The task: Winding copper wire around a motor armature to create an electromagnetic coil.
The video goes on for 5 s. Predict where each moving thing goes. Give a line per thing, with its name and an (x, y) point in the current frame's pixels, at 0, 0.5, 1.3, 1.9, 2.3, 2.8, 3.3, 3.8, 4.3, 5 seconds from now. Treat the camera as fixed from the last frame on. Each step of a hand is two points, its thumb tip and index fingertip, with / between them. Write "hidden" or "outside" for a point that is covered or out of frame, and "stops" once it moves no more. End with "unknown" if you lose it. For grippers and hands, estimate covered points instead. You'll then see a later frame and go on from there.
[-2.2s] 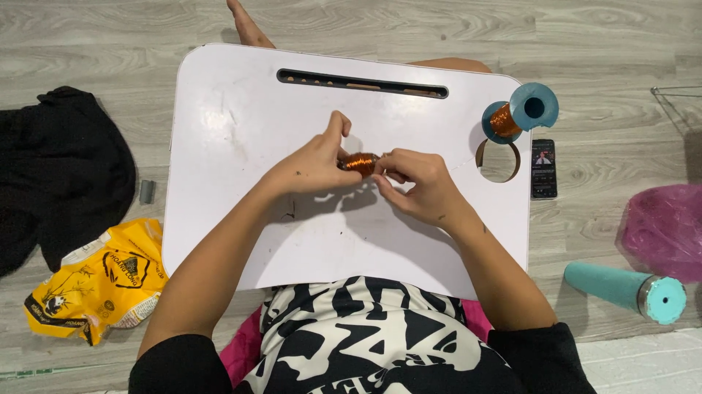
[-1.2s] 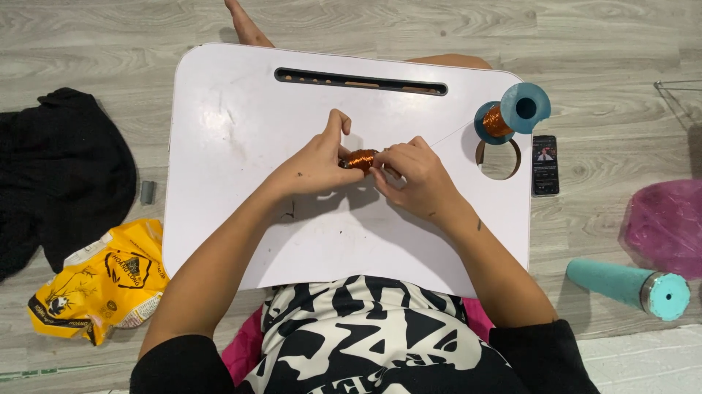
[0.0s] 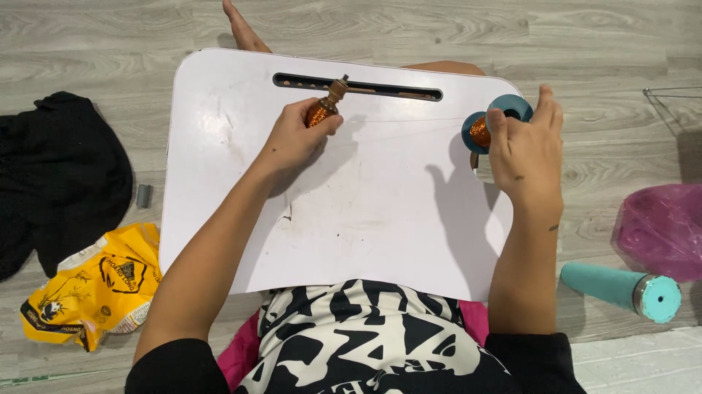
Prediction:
copper-wound motor armature: (319, 113) (174, 88) (57, 103) (333, 136) (334, 141) (340, 136) (342, 127) (362, 176) (361, 153) (370, 195)
blue spool of copper wire: (495, 125) (480, 119) (500, 112) stops
left hand: (340, 120)/(333, 127) (193, 86)/(192, 98) (88, 92)/(80, 90) (352, 146)/(348, 136) (337, 132)/(354, 129) (341, 138)/(359, 124) (344, 136)/(352, 116) (351, 175)/(350, 145) (357, 157)/(342, 135) (361, 198)/(353, 163)
right hand: (494, 105)/(494, 142) (480, 90)/(494, 135) (503, 87)/(509, 120) (361, 154)/(361, 143) (368, 145)/(366, 145) (381, 136)/(378, 135) (389, 132)/(387, 127) (376, 150)/(374, 147) (377, 164)/(375, 162) (378, 151)/(375, 151)

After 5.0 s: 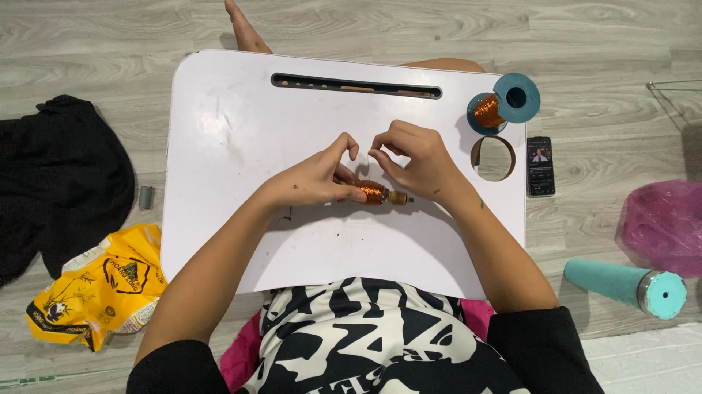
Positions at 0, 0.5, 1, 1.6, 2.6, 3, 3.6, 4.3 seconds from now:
copper-wound motor armature: (370, 193) (348, 143) (360, 183) (364, 188) (354, 148) (355, 156) (360, 168) (360, 159)
left hand: (361, 195)/(352, 160) (344, 148)/(318, 117) (354, 188)/(356, 158) (360, 195)/(358, 165) (345, 148)/(360, 128) (354, 172)/(367, 140) (355, 181)/(364, 147) (353, 173)/(342, 142)
right hand: (377, 148)/(374, 148) (370, 172)/(371, 174) (378, 151)/(376, 151) (374, 147)/(372, 146) (374, 156)/(372, 154) (379, 145)/(375, 141) (378, 145)/(378, 138) (374, 146)/(363, 143)

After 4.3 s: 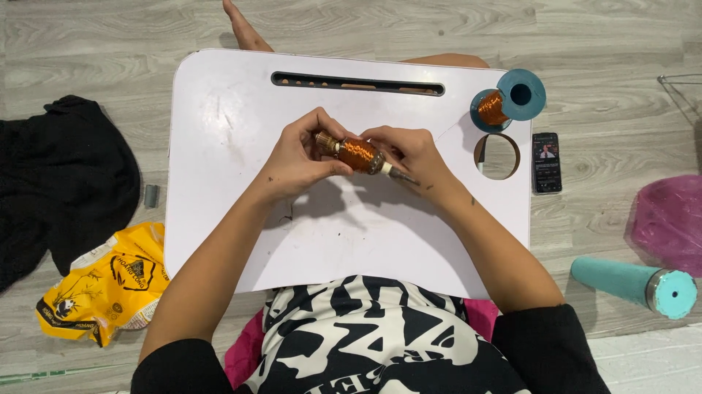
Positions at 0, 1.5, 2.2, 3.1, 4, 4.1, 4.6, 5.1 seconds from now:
copper-wound motor armature: (359, 155) (375, 162) (369, 162) (374, 173) (346, 126) (351, 134) (360, 159) (354, 150)
left hand: (352, 169)/(341, 138) (362, 172)/(344, 151) (362, 173)/(348, 152) (363, 178)/(346, 162) (344, 142)/(321, 127) (348, 150)/(328, 136) (353, 171)/(343, 152) (346, 147)/(347, 108)
right hand: (373, 142)/(361, 139) (372, 145)/(368, 142) (378, 144)/(368, 142) (384, 134)/(373, 129) (365, 148)/(358, 145) (369, 143)/(362, 142) (370, 143)/(364, 141) (373, 135)/(364, 132)

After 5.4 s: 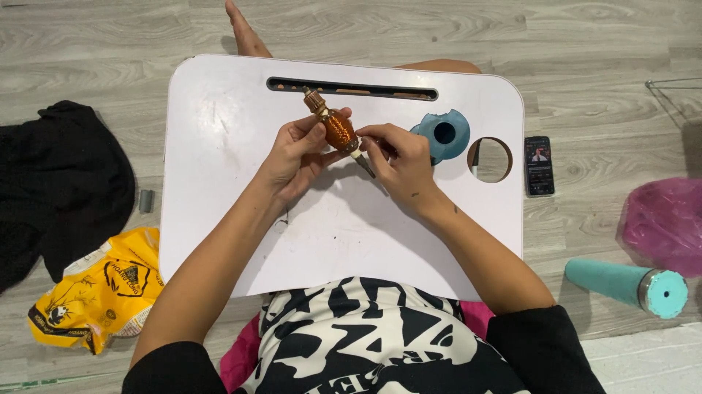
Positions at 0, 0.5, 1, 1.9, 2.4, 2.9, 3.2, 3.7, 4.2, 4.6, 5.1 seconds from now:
copper-wound motor armature: (339, 132) (340, 134) (338, 134) (333, 138) (318, 123) (263, 102) (182, 89) (223, 104) (267, 119) (336, 146) (338, 153)
blue spool of copper wire: (439, 137) (439, 137) (439, 137) (439, 137) (428, 140) (443, 140) (478, 125) (498, 124) stops
left hand: (327, 124)/(340, 111) (324, 119)/(348, 110) (326, 120)/(340, 110) (338, 134)/(349, 119) (331, 127)/(334, 110) (284, 111)/(284, 97) (202, 93)/(199, 78) unknown
right hand: (366, 137)/(357, 133) (365, 137)/(358, 137) (366, 136)/(358, 137) (363, 142)/(355, 131) (437, 120)/(445, 139) (425, 125)/(451, 156) (467, 106)/(486, 144) (493, 99)/(509, 144) (362, 178)/(373, 157) (373, 160)/(371, 160) (372, 163)/(373, 161)

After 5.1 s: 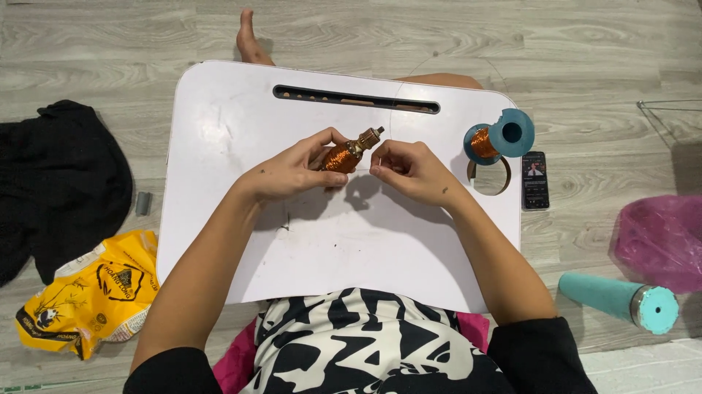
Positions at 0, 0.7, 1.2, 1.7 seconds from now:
copper-wound motor armature: (341, 160) (369, 209) (343, 138) (359, 191)
left hand: (343, 179)/(352, 156) (358, 223)/(356, 186) (340, 151)/(319, 122) (353, 208)/(350, 161)

